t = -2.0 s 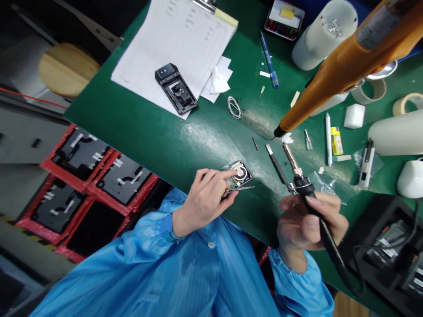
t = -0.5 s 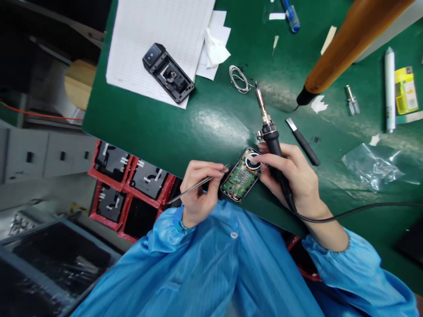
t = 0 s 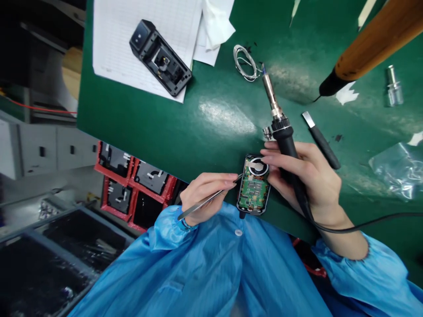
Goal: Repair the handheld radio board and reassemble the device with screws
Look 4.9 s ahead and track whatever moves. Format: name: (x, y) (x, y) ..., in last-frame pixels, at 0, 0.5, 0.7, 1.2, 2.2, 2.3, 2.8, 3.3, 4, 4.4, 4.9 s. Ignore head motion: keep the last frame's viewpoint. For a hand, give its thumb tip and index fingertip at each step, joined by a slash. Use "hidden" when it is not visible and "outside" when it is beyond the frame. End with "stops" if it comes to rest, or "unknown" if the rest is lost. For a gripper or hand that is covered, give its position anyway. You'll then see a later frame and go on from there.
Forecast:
black-handled soldering iron: (286, 145) (288, 145) (288, 145) (288, 145) (289, 145) (292, 144) (273, 160) (270, 161) (268, 158) (270, 156) (278, 155)
metal tweezers: (208, 198) (210, 200) (210, 200) (212, 202) stops
left hand: (232, 179)/(233, 186) (232, 181)/(233, 188) (232, 182)/(233, 189) (233, 183)/(234, 189) (234, 184)/(235, 189) stops
right hand: (267, 171)/(259, 159) (267, 171)/(259, 158) (267, 171)/(260, 158) (267, 170)/(260, 157) (268, 170)/(261, 156) (269, 171)/(263, 156) (259, 189)/(247, 178) (258, 188)/(243, 177) (255, 186)/(243, 172) (253, 186)/(244, 174) (255, 184)/(248, 172)

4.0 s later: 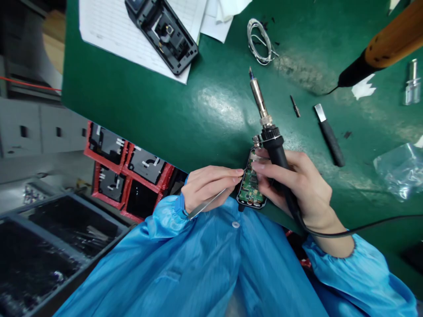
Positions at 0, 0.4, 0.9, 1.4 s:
black-handled soldering iron: (276, 151) (277, 149) (286, 148) (296, 145)
right hand: (257, 179)/(249, 164) (256, 179)/(249, 166) (258, 177)/(253, 164) (265, 174)/(263, 163)

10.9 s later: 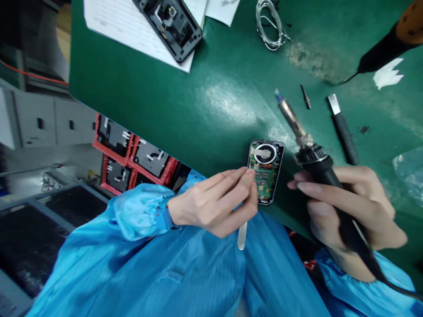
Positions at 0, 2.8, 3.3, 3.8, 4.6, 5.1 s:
black-handled soldering iron: (324, 176) hidden hidden (320, 197) stops

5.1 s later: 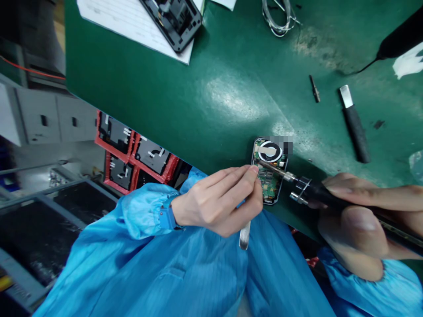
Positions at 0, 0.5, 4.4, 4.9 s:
black-handled soldering iron: (327, 197) (328, 199) hidden (337, 199)

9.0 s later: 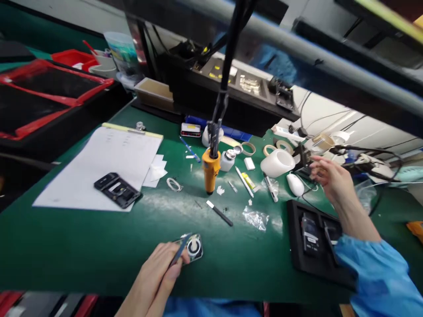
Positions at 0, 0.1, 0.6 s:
handheld radio body with exposed green circuit board: (187, 248) (178, 249) (178, 249)
metal tweezers: (180, 251) (193, 264) (212, 282)
left hand: (176, 262)/(185, 263) (181, 277)/(189, 291) (188, 303)/(181, 287)
right hand: (315, 156)/(306, 156) (275, 197)/(267, 193) (209, 280)/(192, 294)

